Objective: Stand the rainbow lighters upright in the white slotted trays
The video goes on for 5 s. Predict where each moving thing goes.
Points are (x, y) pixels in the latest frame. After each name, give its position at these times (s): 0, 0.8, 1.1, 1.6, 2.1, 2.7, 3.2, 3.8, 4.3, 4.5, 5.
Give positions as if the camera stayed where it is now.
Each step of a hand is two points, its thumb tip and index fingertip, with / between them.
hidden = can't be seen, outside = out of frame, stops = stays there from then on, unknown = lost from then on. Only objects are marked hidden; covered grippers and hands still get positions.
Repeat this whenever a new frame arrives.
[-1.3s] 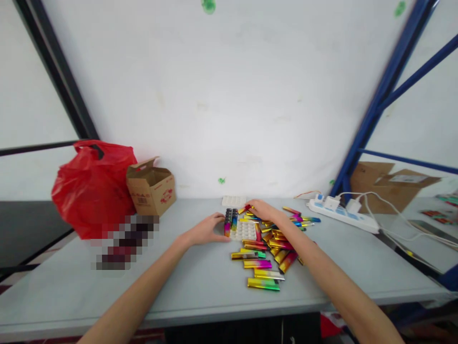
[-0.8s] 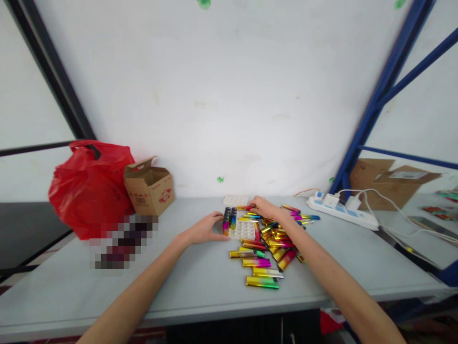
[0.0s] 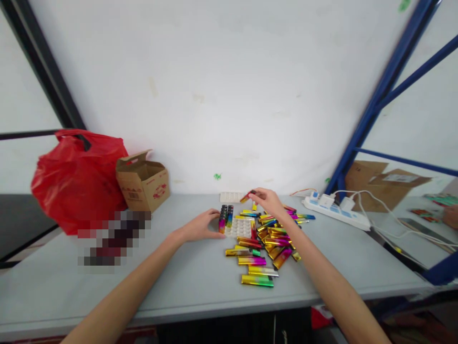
red and gold lighter: (248, 196) (250, 208) (251, 208) (243, 215) (230, 219) (229, 223) (229, 223) (229, 223) (229, 223) (229, 223) hidden
silver and gold lighter: (255, 205) (255, 205) (255, 205) (255, 205) (255, 205) (255, 203) (253, 204) (255, 207) (242, 209) (236, 220) (229, 226)
right hand: (249, 196)/(248, 198) (241, 202)/(250, 215) (243, 202)/(248, 214) (234, 215)/(240, 225) (225, 224)/(233, 225) (253, 207)/(252, 209) (251, 203)/(248, 200) (251, 196)/(258, 213) (238, 209)/(236, 215) (231, 221)/(236, 225) (224, 228)/(233, 231)

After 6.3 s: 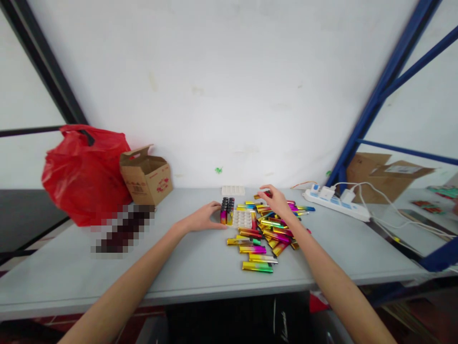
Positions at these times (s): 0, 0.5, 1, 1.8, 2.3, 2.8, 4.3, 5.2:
red and gold lighter: (262, 194) (256, 196) (252, 201) (239, 206) stops
red and gold lighter: hidden (286, 202) (286, 202) (286, 202) (286, 202) (284, 200) (253, 198) (236, 205)
right hand: (258, 192)/(260, 193) (248, 192)/(252, 202) (245, 199)/(251, 209) (238, 207)/(238, 209) (240, 206)/(240, 205) (287, 201)/(284, 202) (245, 197)/(250, 206) (236, 213)/(238, 212)

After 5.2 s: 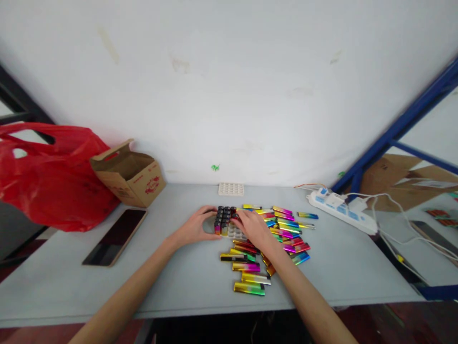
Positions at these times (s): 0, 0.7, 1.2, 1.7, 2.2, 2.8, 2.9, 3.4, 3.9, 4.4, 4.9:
magenta and gold lighter: (283, 210) (281, 209) (283, 203) (275, 203) (264, 209) (250, 213) (247, 216) (235, 217) stops
magenta and gold lighter: hidden hidden hidden hidden (286, 218) (286, 218) (286, 218) (286, 218) (285, 214) (287, 207) (265, 211)
right hand: (233, 221)/(235, 219) (280, 208)/(276, 206) (282, 201)/(282, 202) (270, 201)/(267, 208) (263, 196)/(265, 213) (244, 214)/(244, 214) (241, 217)/(244, 217) (233, 220)/(238, 220) (282, 214)/(279, 211) (283, 204)/(281, 202) (262, 202)/(261, 208)

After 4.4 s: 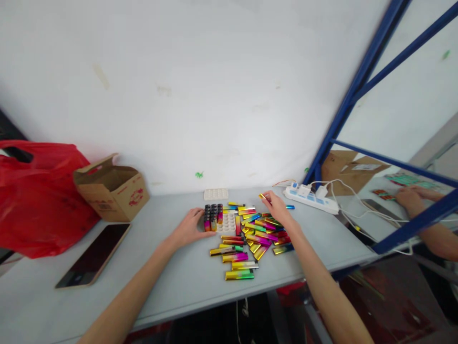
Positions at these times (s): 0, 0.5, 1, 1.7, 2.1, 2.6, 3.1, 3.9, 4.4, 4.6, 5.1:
magenta and gold lighter: (266, 200) (245, 203) (244, 206) (230, 210) (220, 218) (220, 221) (220, 221) (220, 221) (220, 221) (220, 221) hidden
green and gold lighter: (240, 275) (240, 275) (240, 275) (240, 275) (240, 275) (240, 275) (244, 270) (234, 206) (232, 207) (229, 208) (222, 218)
right hand: (262, 198)/(261, 198) (242, 195)/(243, 203) (236, 201)/(244, 213) (225, 210)/(231, 219) (219, 221)/(223, 220) (234, 232)/(234, 226) (254, 275)/(249, 269) (231, 192)/(233, 210) (233, 196)/(226, 209) (225, 207)/(225, 210) (218, 221)/(221, 219)

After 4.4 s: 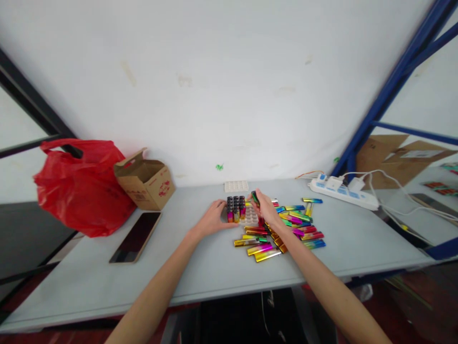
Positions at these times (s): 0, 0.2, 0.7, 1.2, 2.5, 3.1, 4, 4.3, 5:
green and gold lighter: (255, 199) (253, 200) (245, 210) (244, 214) (239, 215) stops
silver and gold lighter: (246, 243) (246, 243) (246, 243) (246, 243) (255, 225) (259, 196) (250, 201) (247, 201) (246, 203)
right hand: (255, 188)/(248, 201) (248, 199)/(248, 202) (242, 212)/(244, 210) (241, 218)/(245, 218) (258, 223)/(259, 221) (253, 194)/(253, 199) (248, 199)/(250, 209) (247, 202)/(249, 207) (247, 208)/(248, 208)

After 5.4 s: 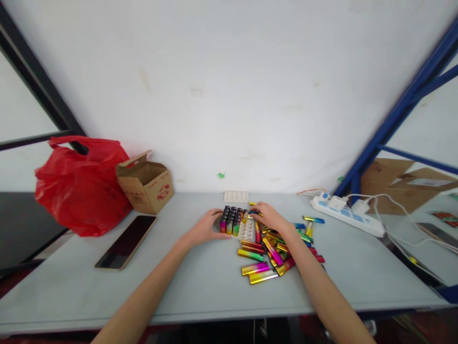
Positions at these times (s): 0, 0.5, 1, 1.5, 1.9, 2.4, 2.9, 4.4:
blue and gold lighter: (254, 211) (258, 197) (262, 198) (258, 209) (250, 211) (246, 216) stops
silver and gold lighter: hidden (259, 201) (259, 201) (259, 201) (259, 201) (259, 201) (259, 201) (270, 202)
right hand: (252, 214)/(250, 212) (260, 199)/(259, 198) (255, 198)/(255, 201) (251, 206)/(257, 219) (244, 210)/(245, 217) (245, 218)/(249, 223) (247, 213)/(252, 222) (269, 194)/(264, 198)

